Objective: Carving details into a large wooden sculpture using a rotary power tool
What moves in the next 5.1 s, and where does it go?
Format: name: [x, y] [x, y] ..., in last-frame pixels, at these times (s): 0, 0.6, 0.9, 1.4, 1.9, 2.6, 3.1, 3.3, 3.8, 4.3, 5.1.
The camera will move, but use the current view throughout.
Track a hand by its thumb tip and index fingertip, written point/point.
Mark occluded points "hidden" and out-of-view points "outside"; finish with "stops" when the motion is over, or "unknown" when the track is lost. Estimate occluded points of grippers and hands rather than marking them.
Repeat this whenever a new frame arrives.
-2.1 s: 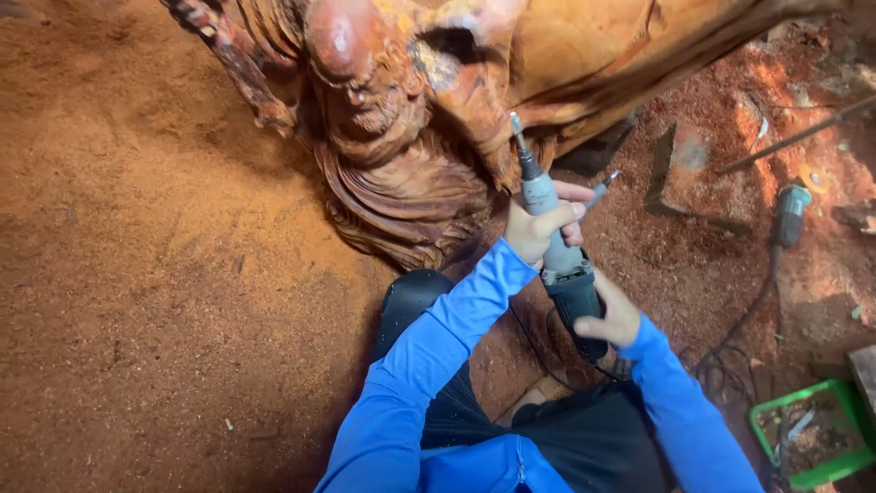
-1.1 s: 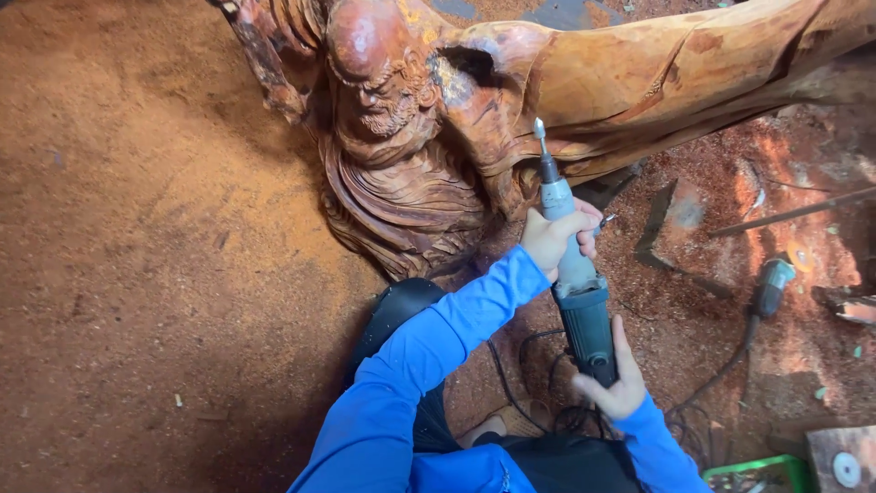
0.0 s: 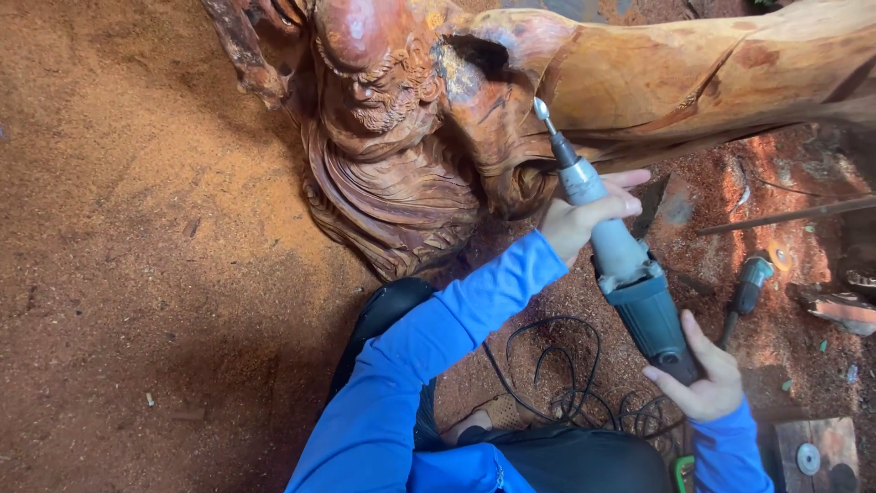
grey and teal rotary die grinder: [621, 263] [642, 234] [639, 232] [640, 231] [636, 239] [630, 248] [631, 250] [628, 251] [625, 253] [621, 254] [628, 257]
left hand: [634, 205]/[635, 207] [643, 175]/[638, 162] [640, 171]/[637, 161] [638, 169]/[636, 164] [632, 175]/[631, 161] [625, 181]/[625, 185] [627, 181]/[624, 180] [622, 183]/[620, 187] [619, 183]/[616, 183] stops
right hand: [649, 372]/[687, 313] [676, 342]/[713, 287] [675, 342]/[712, 284] [675, 340]/[712, 282] [674, 354]/[711, 292] [668, 377]/[705, 315] [668, 385]/[706, 322] [668, 385]/[706, 324] [659, 388]/[698, 330] [655, 391]/[694, 332] [666, 391]/[705, 335]

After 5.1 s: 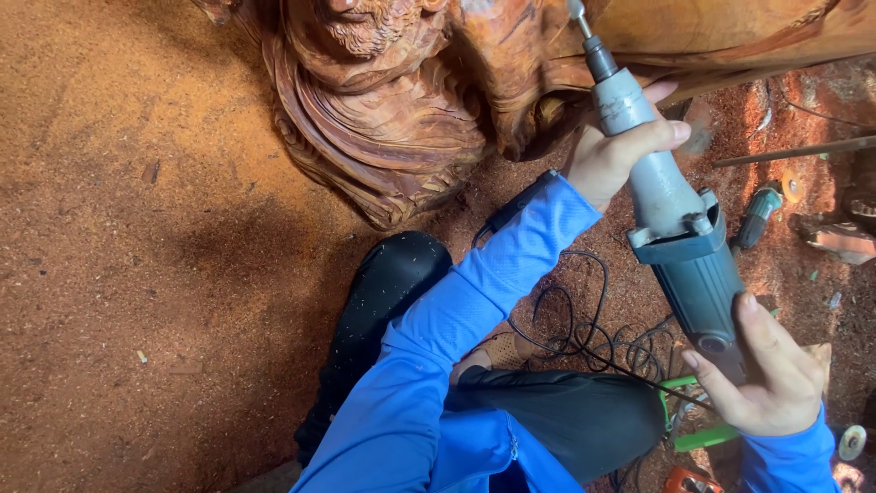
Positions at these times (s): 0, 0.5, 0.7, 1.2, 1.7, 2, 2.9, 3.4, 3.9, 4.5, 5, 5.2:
grey and teal rotary die grinder: [671, 214] [712, 203] [711, 198] [696, 198] [693, 205] [688, 207] [678, 207] [674, 208] [666, 207] [662, 209] stops
left hand: [678, 129]/[664, 127] [717, 114]/[696, 113] [719, 109]/[688, 118] [692, 115]/[693, 99] [694, 116]/[685, 117] [684, 124]/[678, 128] [677, 123]/[672, 127] [673, 127]/[665, 130] [665, 129]/[655, 134] [660, 130]/[650, 135] [664, 118]/[658, 96] [658, 127]/[646, 127]
right hand: [691, 355]/[747, 301] [748, 352]/[800, 290] [749, 348]/[803, 283] [738, 350]/[788, 283] [730, 355]/[782, 289] [727, 358]/[775, 291] [713, 351]/[762, 289] [705, 350]/[754, 288] [700, 346]/[746, 285] [696, 350]/[742, 289] stops

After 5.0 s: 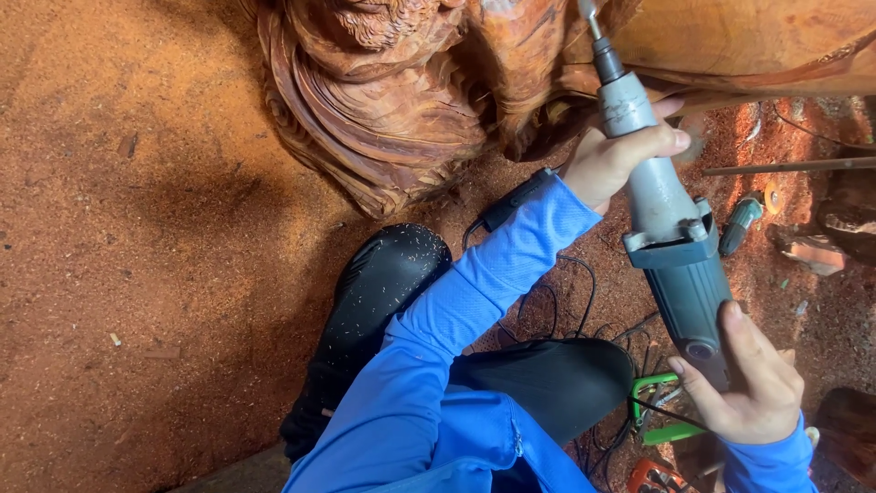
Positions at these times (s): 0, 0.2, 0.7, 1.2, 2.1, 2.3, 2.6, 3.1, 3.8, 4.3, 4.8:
grey and teal rotary die grinder: [665, 220] [662, 222] [662, 221] [661, 221] [662, 222] [669, 222] [667, 223] [665, 223] [659, 219] [648, 262] [666, 254]
left hand: [679, 137]/[671, 110] [672, 145]/[657, 143] [670, 146]/[663, 145] [668, 148]/[657, 152] [669, 151]/[662, 149] [681, 146]/[665, 144] [678, 152]/[664, 143] [675, 148]/[663, 136] [666, 153]/[655, 156] [691, 190]/[701, 191] [753, 130]/[750, 137]
right hand: [676, 362]/[733, 310] [679, 367]/[731, 311] [682, 362]/[732, 304] [685, 354]/[732, 299] [686, 353]/[731, 299] [682, 351]/[734, 298] [682, 355]/[730, 300] [685, 353]/[731, 299] [681, 345]/[725, 292] [624, 390]/[687, 351] [615, 430]/[699, 367]

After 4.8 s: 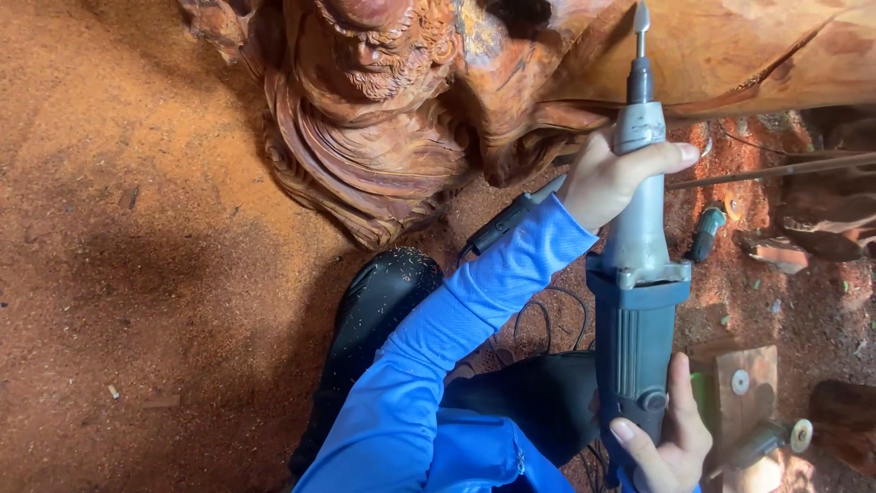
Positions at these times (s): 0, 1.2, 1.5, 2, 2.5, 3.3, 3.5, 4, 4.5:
grey and teal rotary die grinder: [639, 259] [631, 268] [635, 257] [624, 257] [614, 261] [597, 264] [593, 263] [592, 264] [586, 266]
left hand: [691, 152]/[690, 157] [647, 160]/[646, 123] [673, 139]/[656, 161] [644, 148]/[651, 126] [628, 155]/[638, 119] [633, 152]/[633, 158] [623, 154]/[620, 164] [622, 157]/[625, 159] [605, 162]/[616, 121]
right hand: [617, 425]/[683, 358] [628, 438]/[687, 373] [622, 428]/[687, 363] [616, 427]/[679, 360] [612, 429]/[672, 359] [578, 420]/[643, 361] [574, 418]/[638, 361] [573, 420]/[637, 363] [570, 421]/[630, 363]

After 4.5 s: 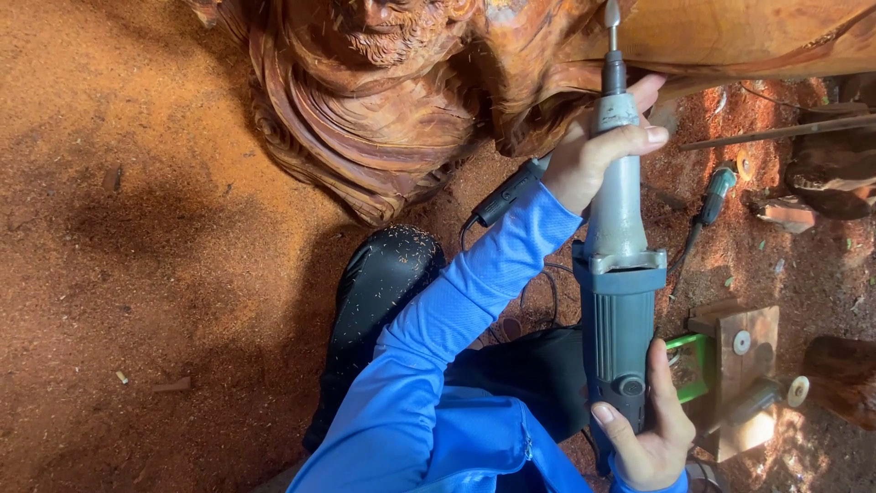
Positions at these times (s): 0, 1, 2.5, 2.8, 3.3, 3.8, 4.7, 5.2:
grey and teal rotary die grinder: [620, 246] [630, 252] [642, 243] [670, 248] [658, 242] [659, 241] [630, 228] [623, 227]
left hand: [653, 132]/[660, 80] [659, 148]/[669, 100] [652, 139]/[653, 100] [701, 134]/[695, 92] [675, 132]/[672, 101] [678, 128]/[674, 94] [656, 140]/[633, 117] [645, 146]/[628, 111]
right hand: [598, 406]/[661, 346] [616, 412]/[676, 351] [653, 404]/[704, 336] [664, 403]/[726, 343] [665, 398]/[718, 333] [664, 394]/[717, 329] [636, 345]/[672, 296] [630, 329]/[661, 283]

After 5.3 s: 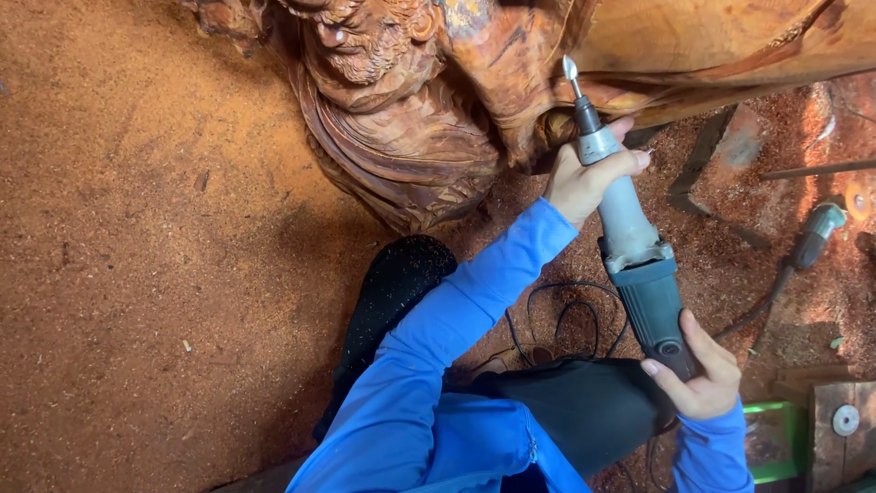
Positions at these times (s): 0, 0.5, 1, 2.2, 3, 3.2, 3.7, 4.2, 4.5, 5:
grey and teal rotary die grinder: [634, 245] [625, 243] [638, 238] [626, 233] [624, 243] [609, 263] [614, 288] [604, 262] [590, 262] [582, 258]
left hand: [642, 159]/[636, 127] [624, 162]/[625, 129] [647, 163]/[636, 167] [625, 164]/[619, 169] [640, 175]/[642, 175] [631, 180]/[621, 184] [661, 215]/[678, 195] [634, 169]/[628, 158] [626, 162]/[621, 173] [610, 155]/[594, 148]
right hand: [648, 362]/[687, 314] [650, 357]/[682, 305] [648, 337]/[684, 291] [642, 333]/[674, 287] [622, 340]/[663, 305] [605, 382]/[648, 342] [612, 395]/[661, 308] [591, 304]/[633, 225] [578, 303]/[620, 223] [568, 296]/[605, 216]

